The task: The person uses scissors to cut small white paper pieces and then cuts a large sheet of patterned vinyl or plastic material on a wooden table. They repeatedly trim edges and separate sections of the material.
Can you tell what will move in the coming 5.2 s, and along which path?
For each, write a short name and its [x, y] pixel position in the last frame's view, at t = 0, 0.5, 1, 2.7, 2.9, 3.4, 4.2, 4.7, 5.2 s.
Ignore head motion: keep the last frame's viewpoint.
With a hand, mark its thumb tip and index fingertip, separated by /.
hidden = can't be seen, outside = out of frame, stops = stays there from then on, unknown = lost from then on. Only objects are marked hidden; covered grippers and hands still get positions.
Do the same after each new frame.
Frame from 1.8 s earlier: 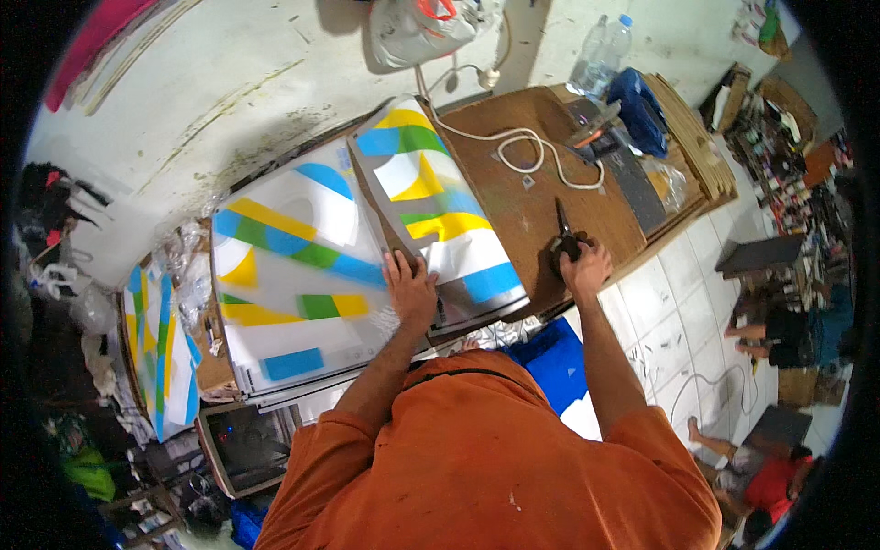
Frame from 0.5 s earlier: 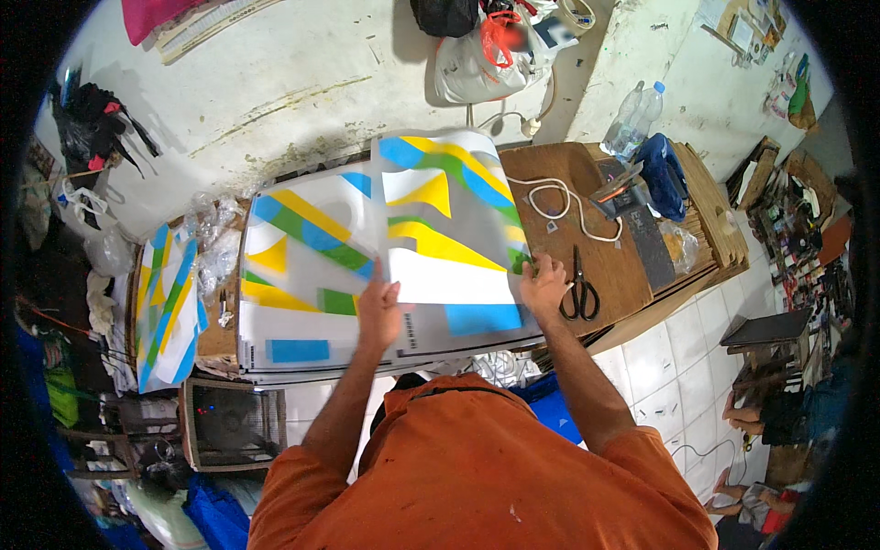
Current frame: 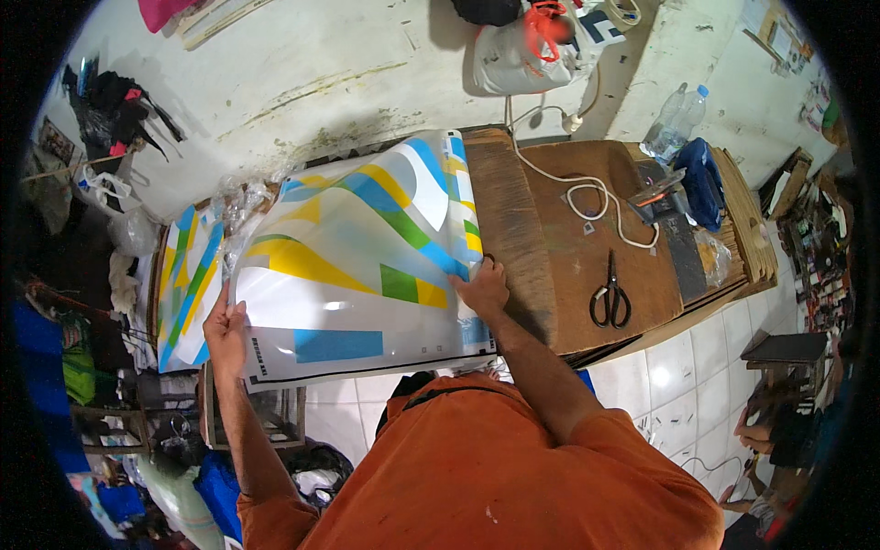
black scissors: [610, 294] [610, 294] [610, 294] [610, 294] [610, 294] [610, 294] [612, 288] [564, 384] [482, 394]
long curled patterned vinyl sheet: [364, 261] [440, 249] [362, 271] [410, 254] [411, 257] [414, 257] [419, 257] [428, 265] [426, 265]
left hand: [247, 306]/[236, 280] [335, 296]/[326, 276] [227, 311]/[218, 289] [280, 325]/[276, 317] [280, 323]/[276, 317] [273, 334]/[277, 336] [399, 341]/[409, 338] [452, 345]/[457, 345] [456, 345]/[457, 347]
right hand: [455, 278]/[489, 259] [547, 260]/[579, 247] [500, 274]/[540, 261] [524, 272]/[555, 266] [532, 275]/[562, 264] [537, 274]/[564, 268] [609, 302]/[624, 299] [543, 385]/[549, 385] [474, 393]/[470, 403]

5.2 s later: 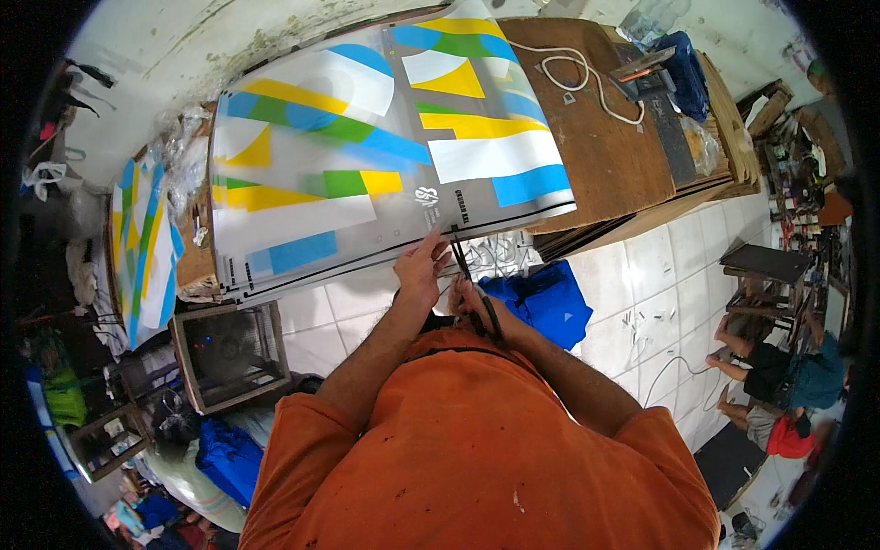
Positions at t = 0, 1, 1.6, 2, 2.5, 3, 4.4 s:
black scissors: [472, 285] [455, 245] [448, 231] [447, 219] [440, 196] [429, 150] [390, 38]
long curled patterned vinyl sheet: [389, 148] [382, 150] [378, 149] [374, 148] [372, 150] [364, 148] [468, 101]
left hand: [434, 232]/[434, 235] [439, 230]/[443, 235] [442, 233]/[446, 236] [441, 230]/[445, 233] [439, 227]/[444, 234] [439, 230]/[443, 238] [440, 244]/[454, 253]
right hand: [464, 285]/[458, 298] [456, 216]/[451, 261] [453, 195]/[444, 239] [452, 185]/[441, 233] [445, 163]/[431, 207] [430, 119]/[437, 165] [390, 16]/[406, 47]

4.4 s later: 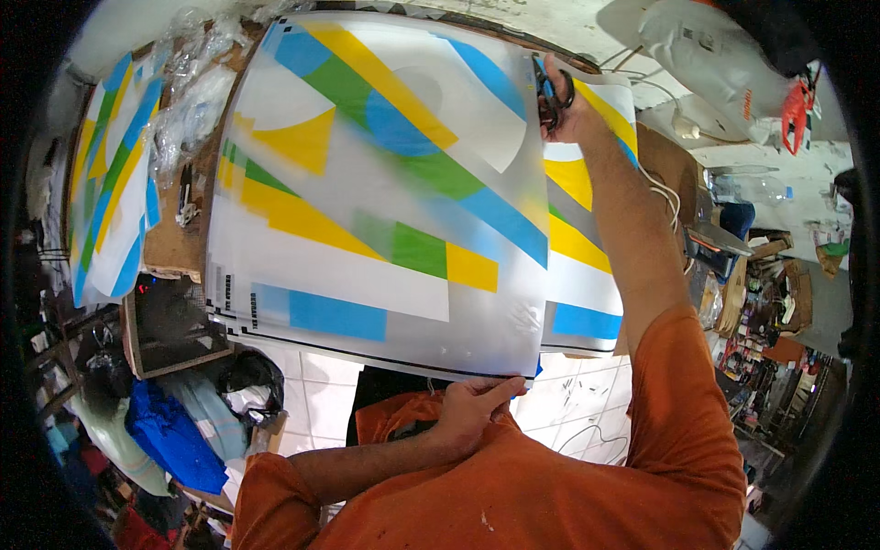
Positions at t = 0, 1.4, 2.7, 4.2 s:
black scissors: [549, 94] [532, 302] [497, 308] [647, 307]
long curled patterned vinyl sheet: [588, 220] [588, 220] [588, 220] [541, 180]
cut patterned vinyl panel: [385, 199] [357, 199] [376, 201] [387, 224]
left hand: [517, 382]/[522, 387] [293, 300]/[272, 311] [221, 291]/[187, 293] [432, 291]/[430, 244]
right hand: [550, 56]/[541, 100] [501, 313]/[514, 305] [485, 326]/[497, 320] [533, 265]/[567, 248]

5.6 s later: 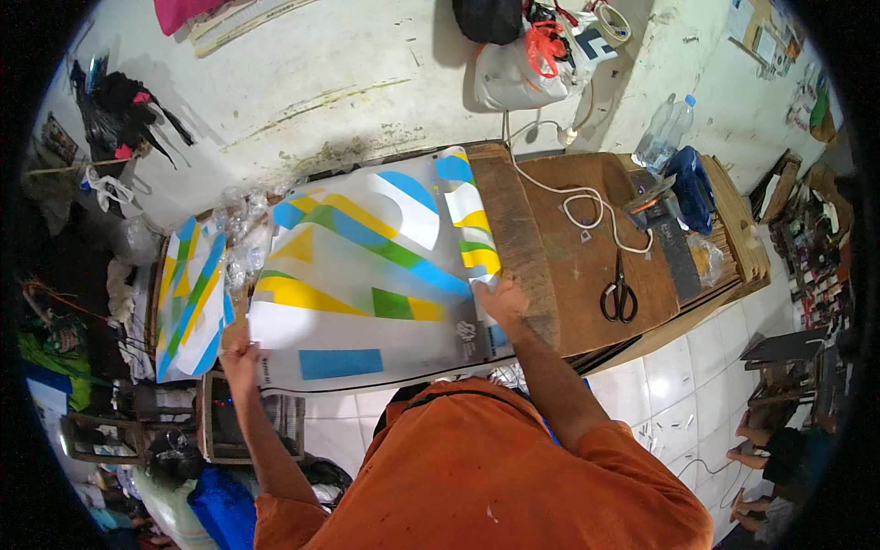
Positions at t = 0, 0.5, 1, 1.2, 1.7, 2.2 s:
black scissors: [619, 290] [619, 290] [619, 290] [619, 290] [619, 291] [520, 403]
long curled patterned vinyl sheet: [378, 272] [401, 271] [402, 280] [412, 276] [422, 275] [420, 280]
left hand: [258, 345]/[252, 325] [297, 332]/[292, 319] [287, 335]/[284, 327] [277, 350]/[290, 348] [402, 348]/[413, 343] [465, 350]/[468, 351]
right hand: [476, 286]/[507, 272] [517, 283]/[542, 270] [512, 285]/[543, 282] [535, 280]/[557, 283] [614, 298]/[620, 301] [509, 407]/[513, 412]

